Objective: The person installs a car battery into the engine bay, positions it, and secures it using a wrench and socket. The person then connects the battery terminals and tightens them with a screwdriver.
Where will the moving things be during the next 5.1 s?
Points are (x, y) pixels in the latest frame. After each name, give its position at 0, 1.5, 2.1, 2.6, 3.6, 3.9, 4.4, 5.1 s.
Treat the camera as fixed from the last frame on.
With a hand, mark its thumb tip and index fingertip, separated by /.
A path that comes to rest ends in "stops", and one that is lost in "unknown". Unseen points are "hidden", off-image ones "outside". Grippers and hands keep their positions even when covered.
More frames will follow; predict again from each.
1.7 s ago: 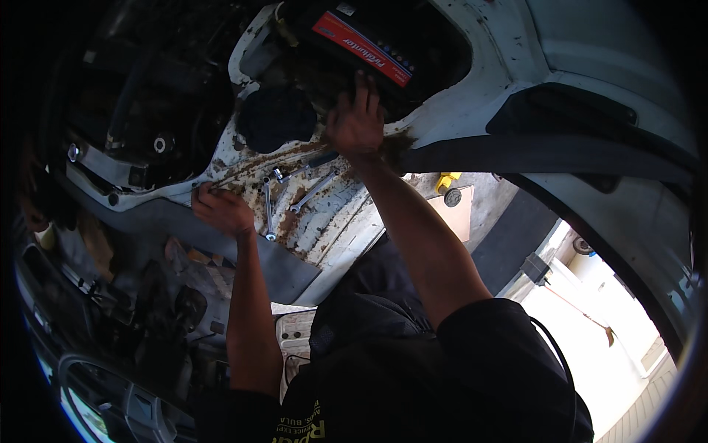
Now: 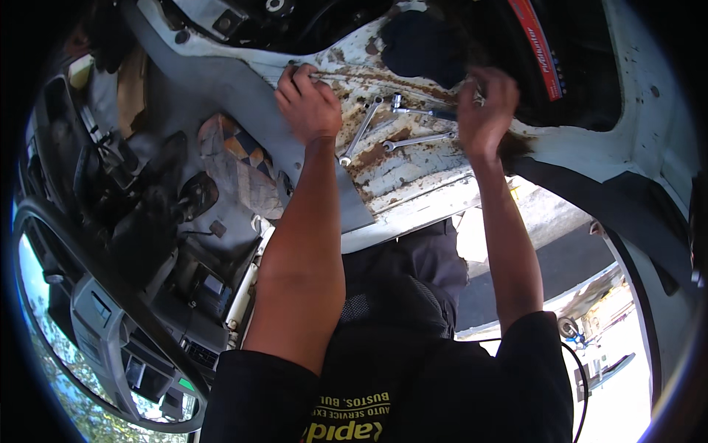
battery cable with metal terminal clamp: hidden hidden hidden (561, 103) (578, 91) (548, 54) (521, 61) (537, 60)
left hand: (317, 82)/(311, 68) (317, 79)/(312, 66) (318, 77)/(313, 63) (317, 80)/(312, 66) (300, 84)/(296, 74) (296, 84)/(291, 75) (454, 38)/(448, 22) (592, 57)/(574, 53)
right hand: (471, 79)/(474, 69) (572, 83)/(580, 79) (580, 86)/(585, 81) (553, 82)/(553, 81) (583, 90)/(577, 81) (548, 56)/(545, 50) (524, 76)/(528, 59) (558, 115)/(558, 109)

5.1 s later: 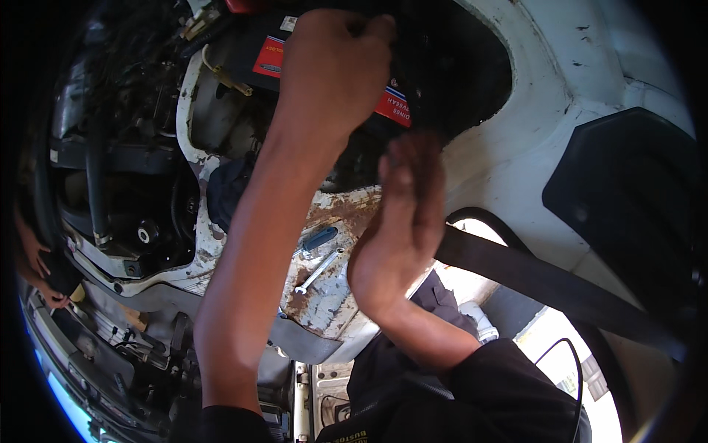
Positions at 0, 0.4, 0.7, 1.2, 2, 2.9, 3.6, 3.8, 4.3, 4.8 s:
battery cable with metal terminal clamp: (335, 118) (341, 107) hidden hidden (479, 81) (470, 67) (470, 66) (464, 65) (458, 66) (453, 64)
left hand: (396, 23)/(381, 41) (363, 70)/(375, 85) (432, 58)/(432, 55) (441, 60)/(460, 51) (495, 28)/(505, 19) (501, 42)/(504, 25) (500, 34)/(506, 19) (493, 32)/(500, 17) (496, 35)/(502, 22) (462, 37)/(466, 19)
right hand: (409, 168)/(422, 136) (415, 117)/(438, 104) (463, 40)/(441, 57) (483, 48)/(481, 41) (488, 42)/(485, 37) (466, 51)/(470, 46) (468, 62)/(470, 55) (466, 66)/(468, 56) (456, 61)/(459, 48) (441, 62)/(452, 56)

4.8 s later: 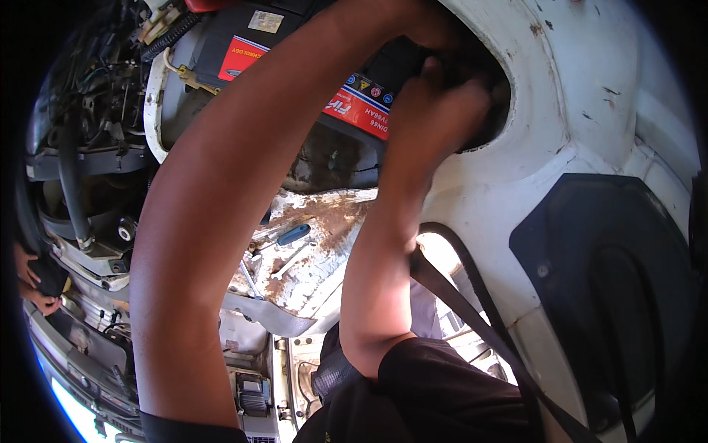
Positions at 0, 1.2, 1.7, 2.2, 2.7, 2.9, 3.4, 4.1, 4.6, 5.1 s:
ratchet with blue handle: (279, 241) (279, 241) (279, 241) (279, 241) (279, 241) (279, 241) (278, 250) (301, 292) (307, 278) (300, 275)
larger chrome socket: hidden hidden hidden hidden hidden (253, 249) (253, 249) (281, 292) (262, 271) (248, 267)
left hand: (464, 34)/(472, 12) (446, 30)/(454, 15) (471, 39)/(493, 17) (462, 47)/(475, 31) (443, 61)/(460, 51) (278, 143)/(293, 118) (223, 284)/(217, 271) (292, 295)/(279, 282) (270, 271)/(257, 264) (245, 258)/(223, 253)
right hand: (434, 66)/(448, 58) (453, 70)/(463, 56) (380, 104)/(411, 75) (378, 79)/(446, 66) (325, 184)/(314, 173) (302, 228)/(287, 223) (286, 247)/(276, 246) (290, 293)/(296, 289) (293, 264)/(295, 269) (286, 258)/(288, 263)

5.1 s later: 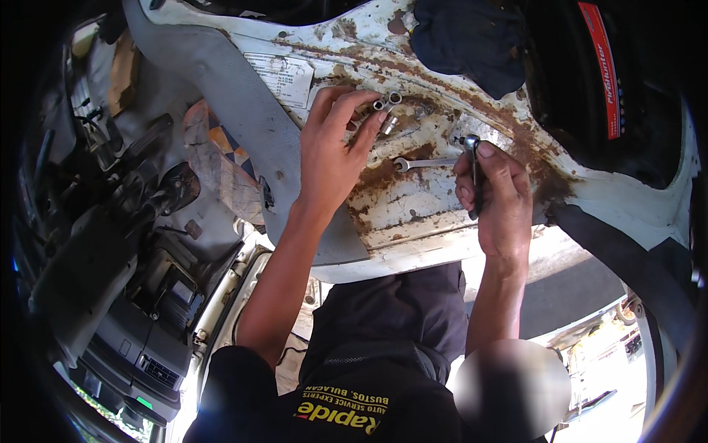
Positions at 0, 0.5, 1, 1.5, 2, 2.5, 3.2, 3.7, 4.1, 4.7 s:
ratchet with blue handle: (475, 177) (469, 173) (488, 194) (527, 182) (526, 170) (528, 163) (515, 167) stops
small chrome socket: (377, 106) (409, 117) (450, 167) (509, 185) (533, 138) (536, 130) (524, 124) (518, 121) (522, 121) (528, 121)
silver combination wrench: (366, 132) (366, 132) (366, 132) (366, 132) (366, 132) (390, 126) hidden hidden hidden hidden
left hand: (380, 116)/(367, 86) (404, 127)/(414, 104) (426, 172)/(426, 150) (501, 154)/(482, 189) (414, 89)/(415, 77) (414, 125)/(409, 111) (629, 102)/(630, 96) (647, 129)/(650, 131) (649, 134)/(653, 136) (646, 128)/(650, 137)
right hand: (482, 145)/(461, 155) (480, 132)/(459, 151) (475, 165)/(451, 186) (506, 183)/(520, 168) (526, 164)/(514, 157) (529, 155)/(518, 148) (511, 154)/(514, 152) stops

